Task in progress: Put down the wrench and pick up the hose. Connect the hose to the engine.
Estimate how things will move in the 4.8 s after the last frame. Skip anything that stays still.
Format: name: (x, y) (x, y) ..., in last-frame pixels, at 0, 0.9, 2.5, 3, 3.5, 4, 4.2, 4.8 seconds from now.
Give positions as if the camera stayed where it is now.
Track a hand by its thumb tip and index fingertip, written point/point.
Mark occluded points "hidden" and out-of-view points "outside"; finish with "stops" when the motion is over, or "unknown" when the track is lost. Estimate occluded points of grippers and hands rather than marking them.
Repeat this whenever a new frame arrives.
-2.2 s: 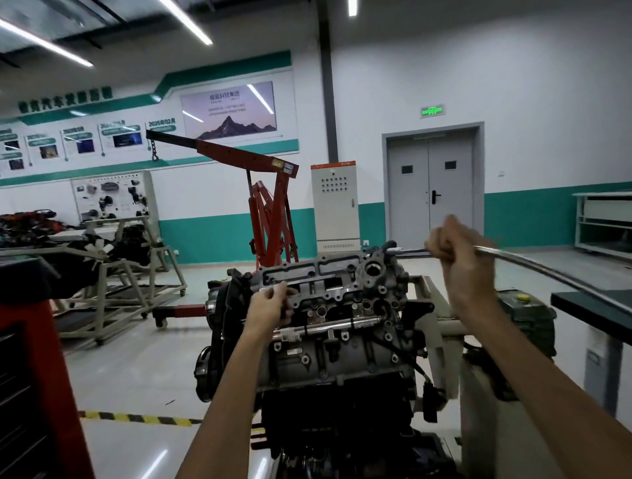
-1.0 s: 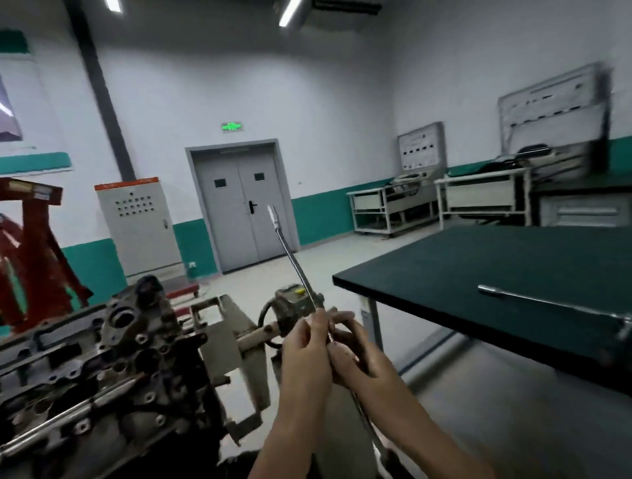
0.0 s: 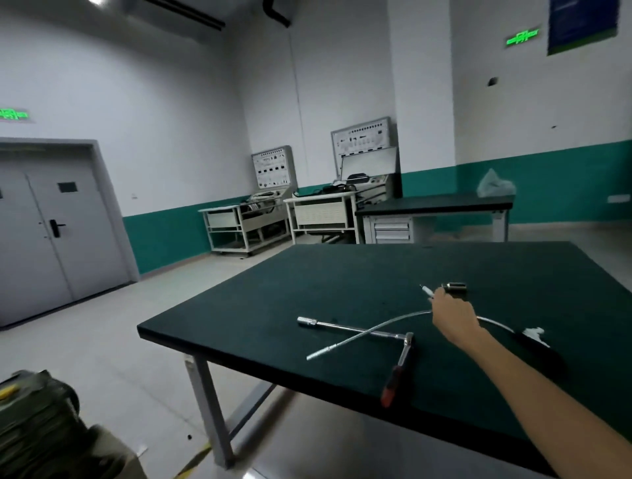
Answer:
small spark plug: (355, 323) (410, 314) hidden hidden hidden hidden hidden hidden

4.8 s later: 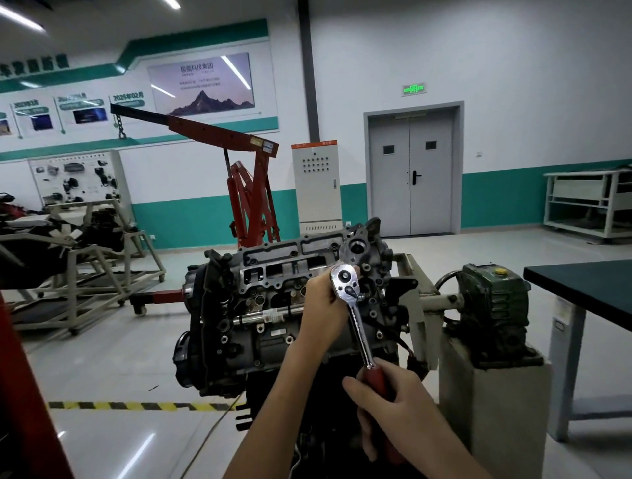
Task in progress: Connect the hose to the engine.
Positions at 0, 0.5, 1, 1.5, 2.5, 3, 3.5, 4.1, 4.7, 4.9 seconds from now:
red-handled ratchet wrench with extension: (352, 301) (364, 288) (359, 304) (335, 315) (354, 298) (332, 319) (334, 320) (337, 315) (344, 307) (323, 325)
left hand: (350, 279)/(350, 293) (360, 265)/(359, 286) (356, 267)/(344, 297) (350, 268)/(345, 292) (346, 278)/(337, 303) (344, 271)/(331, 302) (341, 275)/(328, 304) (336, 275)/(331, 306) (341, 278)/(327, 311) (335, 276)/(330, 301)
right hand: (341, 376)/(363, 393) (380, 355)/(411, 380) (394, 366)/(416, 380) (311, 409)/(329, 427) (407, 356)/(419, 360) (328, 412)/(347, 429) (340, 414)/(361, 429) (376, 393)/(393, 400) (392, 355)/(405, 356) (304, 418)/(326, 432)

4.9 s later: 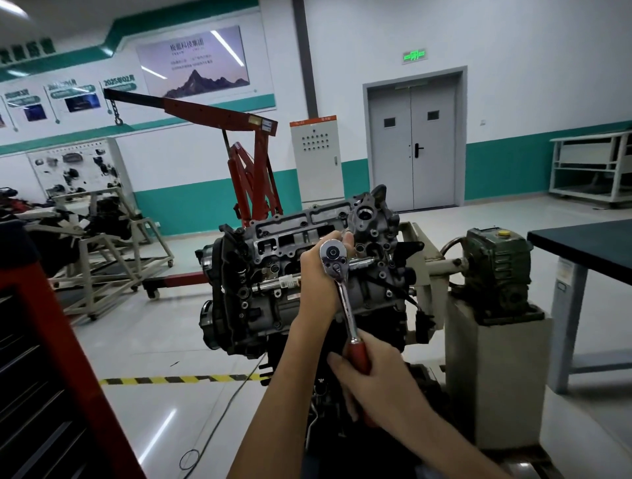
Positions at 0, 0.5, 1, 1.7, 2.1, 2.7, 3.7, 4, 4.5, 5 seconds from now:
red-handled ratchet wrench with extension: (340, 278) (356, 267) (363, 259) (358, 262) (342, 279) (349, 278) (351, 272) (359, 273) (352, 266) (350, 279)
left hand: (348, 236)/(345, 256) (353, 234)/(346, 262) (353, 233)/(343, 263) (355, 234)/(346, 260) (351, 232)/(358, 248) (354, 231)/(359, 249) (349, 235)/(339, 263) (354, 233)/(350, 263) (347, 232)/(339, 263) (356, 231)/(349, 259)
right hand: (327, 357)/(347, 367) (402, 310)/(413, 309) (414, 293)/(426, 289) (408, 313)/(418, 314) (336, 358)/(352, 369) (352, 354)/(368, 364) (397, 330)/(406, 333) (397, 332)/(405, 333) (401, 303)/(416, 308) (353, 359)/(371, 366)

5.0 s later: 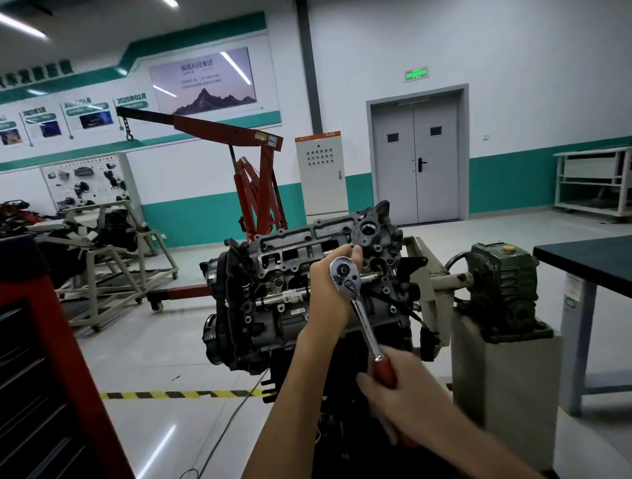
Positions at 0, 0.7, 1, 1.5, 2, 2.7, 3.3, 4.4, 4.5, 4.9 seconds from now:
red-handled ratchet wrench with extension: (354, 295) (338, 298) (375, 275) (365, 288) (338, 302) (347, 299) (373, 269) (347, 291) (346, 290) (365, 279)
right hand: (357, 377)/(374, 385) (337, 387)/(341, 388) (429, 304)/(431, 297) (394, 350)/(408, 359) (329, 388)/(341, 395) (333, 393)/(344, 395) (417, 301)/(430, 308) (344, 367)/(354, 375) (354, 367)/(363, 374) (408, 325)/(411, 323)

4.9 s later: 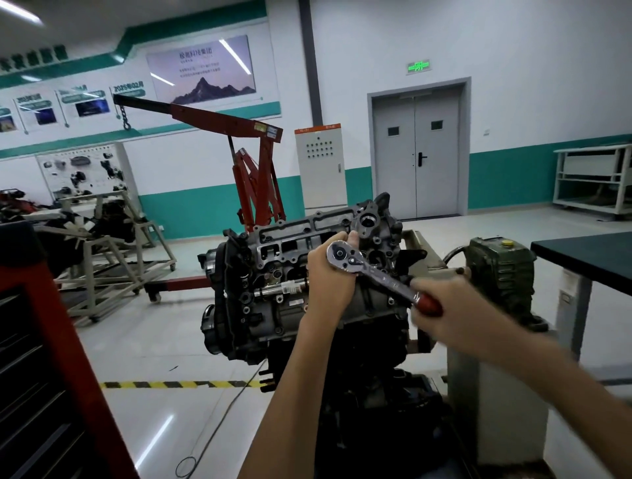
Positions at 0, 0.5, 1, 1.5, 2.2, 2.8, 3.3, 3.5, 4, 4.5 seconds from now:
red-handled ratchet wrench with extension: (364, 269) (365, 263) (345, 284) (346, 283) (345, 285) (352, 282) (369, 261) (348, 283) (371, 264) (370, 265)
left hand: (356, 234)/(351, 263) (356, 237)/(343, 265) (353, 237)/(344, 263) (354, 236)/(350, 262) (350, 234)/(350, 262) (355, 234)/(351, 261) (360, 238)/(347, 262) (353, 233)/(354, 261) (363, 239)/(354, 264) (366, 244)/(349, 263)
right hand: (407, 315)/(410, 313) (420, 294)/(419, 293) (355, 361)/(366, 366) (345, 369)/(360, 370) (341, 371)/(354, 371) (358, 358)/(371, 359) (424, 276)/(430, 264) (353, 361)/(368, 363) (426, 287)/(436, 279) (420, 294)/(424, 288)

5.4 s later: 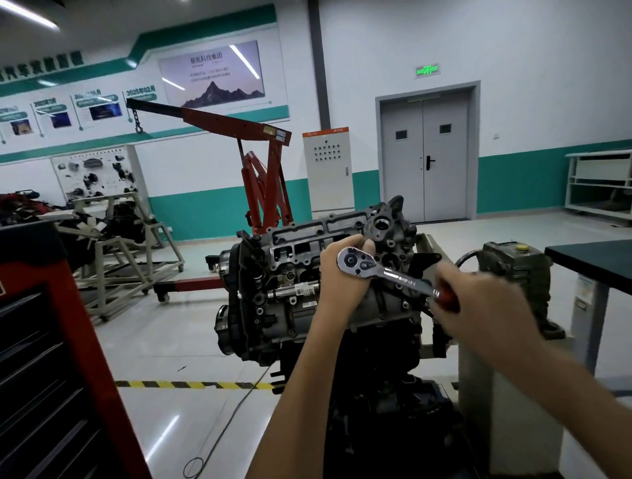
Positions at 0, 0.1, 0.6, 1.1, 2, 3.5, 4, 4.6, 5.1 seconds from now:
red-handled ratchet wrench with extension: (378, 272) (369, 282) (390, 263) (365, 278) (392, 268) (376, 277) (388, 264) (378, 273) (362, 284)
left hand: (371, 241)/(363, 266) (369, 238)/(365, 264) (381, 247)/(367, 268) (370, 246)/(354, 269) (382, 245)/(372, 270) (377, 243)/(368, 272) (383, 250)/(368, 266) (381, 251)/(362, 270) (376, 241)/(369, 261)
right hand: (426, 302)/(434, 292) (390, 343)/(404, 343) (446, 278)/(452, 265) (410, 333)/(415, 328) (446, 289)/(452, 286) (423, 332)/(424, 327) (443, 292)/(442, 283) (434, 317)/(427, 312) (370, 363)/(376, 366)

